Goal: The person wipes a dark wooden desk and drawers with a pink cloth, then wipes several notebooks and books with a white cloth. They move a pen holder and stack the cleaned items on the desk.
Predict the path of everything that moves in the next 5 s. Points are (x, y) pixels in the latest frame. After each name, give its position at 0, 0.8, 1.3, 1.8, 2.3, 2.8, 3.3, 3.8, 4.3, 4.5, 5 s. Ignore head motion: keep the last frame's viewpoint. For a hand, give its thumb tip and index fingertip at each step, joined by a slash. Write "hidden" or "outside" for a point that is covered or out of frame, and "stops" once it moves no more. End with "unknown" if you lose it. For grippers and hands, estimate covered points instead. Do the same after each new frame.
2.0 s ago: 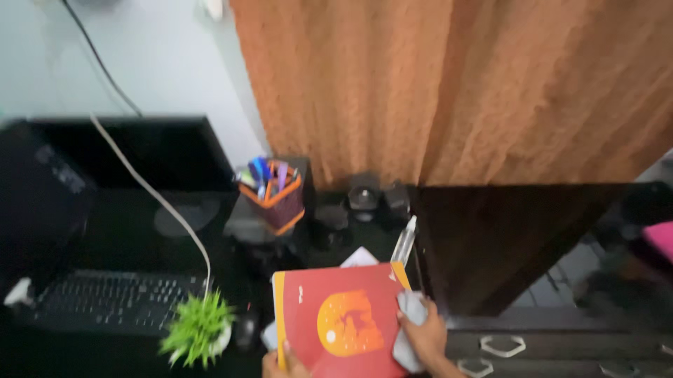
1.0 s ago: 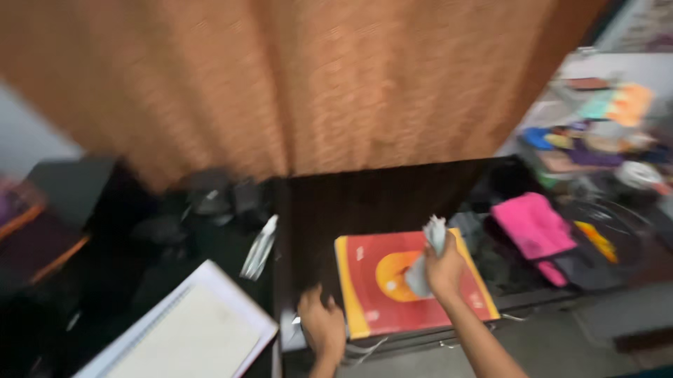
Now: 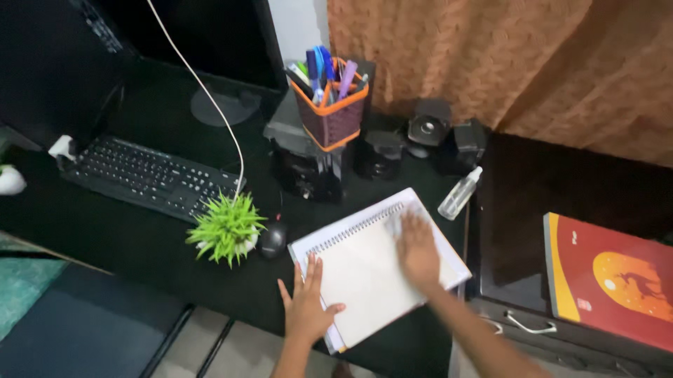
white wiping cloth: (400, 223) (357, 265) (465, 254) (503, 202) (394, 249) (383, 267) (451, 264) (644, 273) outside outside (614, 247)
large white spiral notebook: (370, 278) (370, 278) (408, 303) (407, 291) (398, 295) (396, 285) (385, 271) (522, 258) (626, 299) (623, 298) (646, 288)
left hand: (345, 310)/(318, 262) (352, 295)/(328, 246) (349, 278)/(328, 239) (364, 301)/(367, 274) (336, 335)/(336, 265) (339, 327)/(337, 255) (349, 283)/(320, 271) (461, 270)/(444, 245) (575, 298)/(563, 270) (574, 299)/(565, 275) (480, 263)/(470, 244)
right hand: (396, 246)/(401, 222) (368, 298)/(361, 275) (471, 256)/(474, 238) (504, 198)/(516, 183) (392, 282)/(387, 255) (384, 302)/(381, 277) (439, 275)/(467, 260) (621, 274)/(654, 279) outside outside (608, 257)/(624, 247)

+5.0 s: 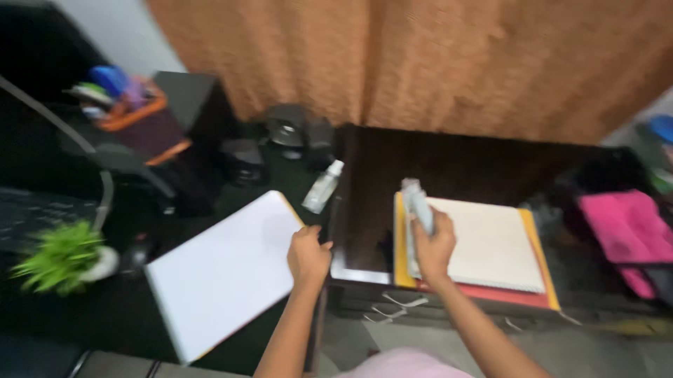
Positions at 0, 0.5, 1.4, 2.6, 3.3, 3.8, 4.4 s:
white wiping cloth: (417, 210) (208, 265) (217, 255) (192, 290) (301, 256) (470, 228) (570, 271)
white plastic file folder: (226, 273) (226, 273) (226, 273) (226, 273) (217, 274) (375, 191) (475, 246)
left hand: (325, 244)/(315, 228) (195, 318)/(171, 283) (212, 325)/(186, 278) (197, 334)/(166, 276) (182, 290)/(170, 286) (322, 198)/(309, 170) (409, 241)/(402, 232)
right hand: (413, 220)/(426, 209) (219, 294)/(198, 270) (228, 281)/(209, 261) (213, 311)/(197, 298) (294, 258)/(306, 225) (461, 216)/(449, 205) (568, 256)/(594, 246)

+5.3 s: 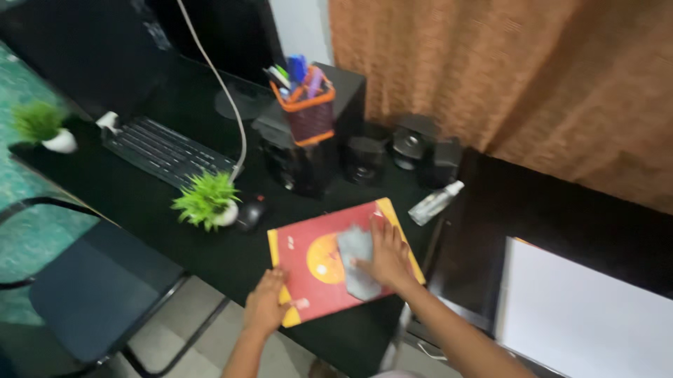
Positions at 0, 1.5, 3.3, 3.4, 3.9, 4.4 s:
white wiping cloth: (357, 260) (395, 252) (316, 252) (283, 263) (352, 245) (381, 259)
red and yellow deer-cover notebook: (342, 258) (346, 263) (345, 264) (345, 266) (351, 272) (320, 258)
left hand: (297, 303)/(286, 266) (291, 322)/(281, 258) (284, 290)/(280, 275) (281, 293)/(285, 281) (291, 297)/(292, 289) (272, 274)/(272, 265)
right hand: (352, 262)/(373, 218) (380, 270)/(385, 248) (301, 280)/(300, 257) (284, 301)/(274, 277) (340, 269)/(336, 249) (372, 281)/(377, 260)

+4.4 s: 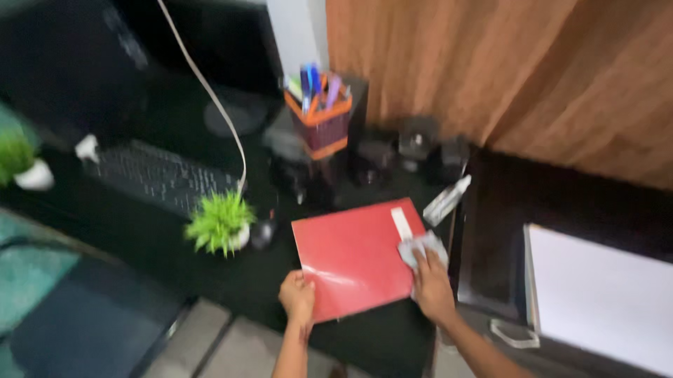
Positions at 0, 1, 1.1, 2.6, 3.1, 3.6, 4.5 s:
white wiping cloth: (423, 250) (460, 265) (460, 265) (460, 265) (444, 273) (380, 249) (372, 246)
red and yellow deer-cover notebook: (360, 257) (602, 214) (616, 228) (602, 268) (624, 260) stops
small blue and white spiral notebook: hidden (349, 253) (349, 253) (349, 253) (349, 253) (360, 263) (380, 260)
left hand: (314, 279)/(313, 270) (522, 178)/(545, 164) (531, 192)/(546, 173) (549, 268)/(532, 254) (442, 244)/(434, 224) (323, 274)/(317, 271) (334, 278)/(323, 274)
right hand: (416, 273)/(418, 252) outside outside (657, 298)/outside (500, 255)/(516, 235) (399, 272)/(388, 247) (350, 264)/(342, 249)

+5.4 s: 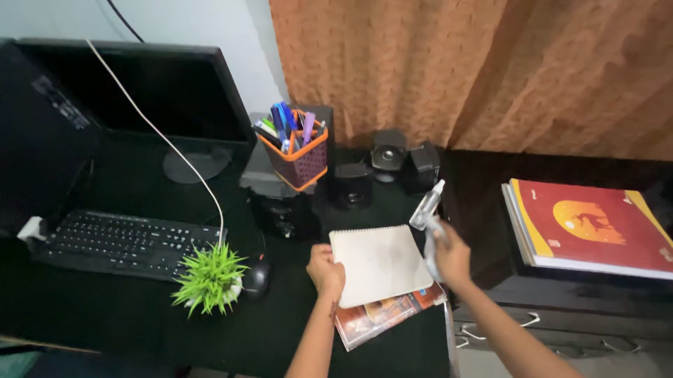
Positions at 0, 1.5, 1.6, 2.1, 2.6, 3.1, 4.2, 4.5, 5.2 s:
white wiping cloth: (433, 250) (413, 289) (416, 286) (591, 251) (672, 279) (662, 270) (613, 231) (653, 286) (442, 256)
small blue and white spiral notebook: (379, 265) (359, 285) (368, 281) (571, 219) (601, 234) (604, 235) (573, 205) (623, 209) (590, 194)
orange village-cover notebook: (384, 315) (384, 315) (384, 315) (384, 315) (384, 315) (384, 315) (384, 315) (384, 315) (375, 286)
left hand: (335, 260)/(332, 246) (335, 296)/(303, 287) (335, 285)/(320, 281) (491, 203)/(505, 193) (530, 231)/(532, 222) (539, 230)/(523, 217) (579, 237)/(581, 216) (592, 237)/(608, 224) (352, 292)/(342, 269)
right hand: (436, 232)/(438, 219) (404, 282)/(422, 268) (411, 281)/(425, 266) (631, 215)/(629, 204) outside (653, 235)/(651, 237) (620, 201)/(619, 200) (664, 245)/outside (426, 229)/(438, 204)

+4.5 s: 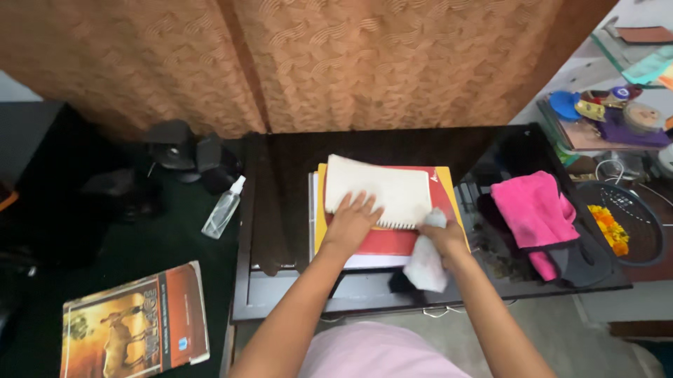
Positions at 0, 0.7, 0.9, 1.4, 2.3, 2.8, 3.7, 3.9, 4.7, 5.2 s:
white wiping cloth: (427, 257) (207, 259) (151, 285) (167, 264) (196, 276) (214, 221) (171, 239) (199, 219) (89, 314) (73, 292)
small blue and white spiral notebook: (379, 193) (360, 177) stops
orange village-cover notebook: (135, 323) (125, 305) (146, 297) (154, 296) (137, 297) (86, 259) (131, 268) (127, 248) (126, 285) (126, 285)
left hand: (366, 220)/(381, 205) (106, 313)/(92, 289) (96, 339)/(89, 310) (104, 341)/(92, 304) (100, 302)/(112, 295) (30, 300)/(2, 308) (99, 273)/(112, 258) (81, 256)/(77, 243) (103, 357)/(65, 308) (105, 356)/(60, 307)
right hand: (422, 223)/(435, 216) (167, 237)/(199, 202) (146, 290)/(140, 244) (159, 283)/(156, 265) (189, 295)/(183, 273) (213, 226)/(227, 210) (170, 233)/(178, 217) (198, 213)/(209, 198) (106, 336)/(85, 319) (68, 330)/(52, 310)

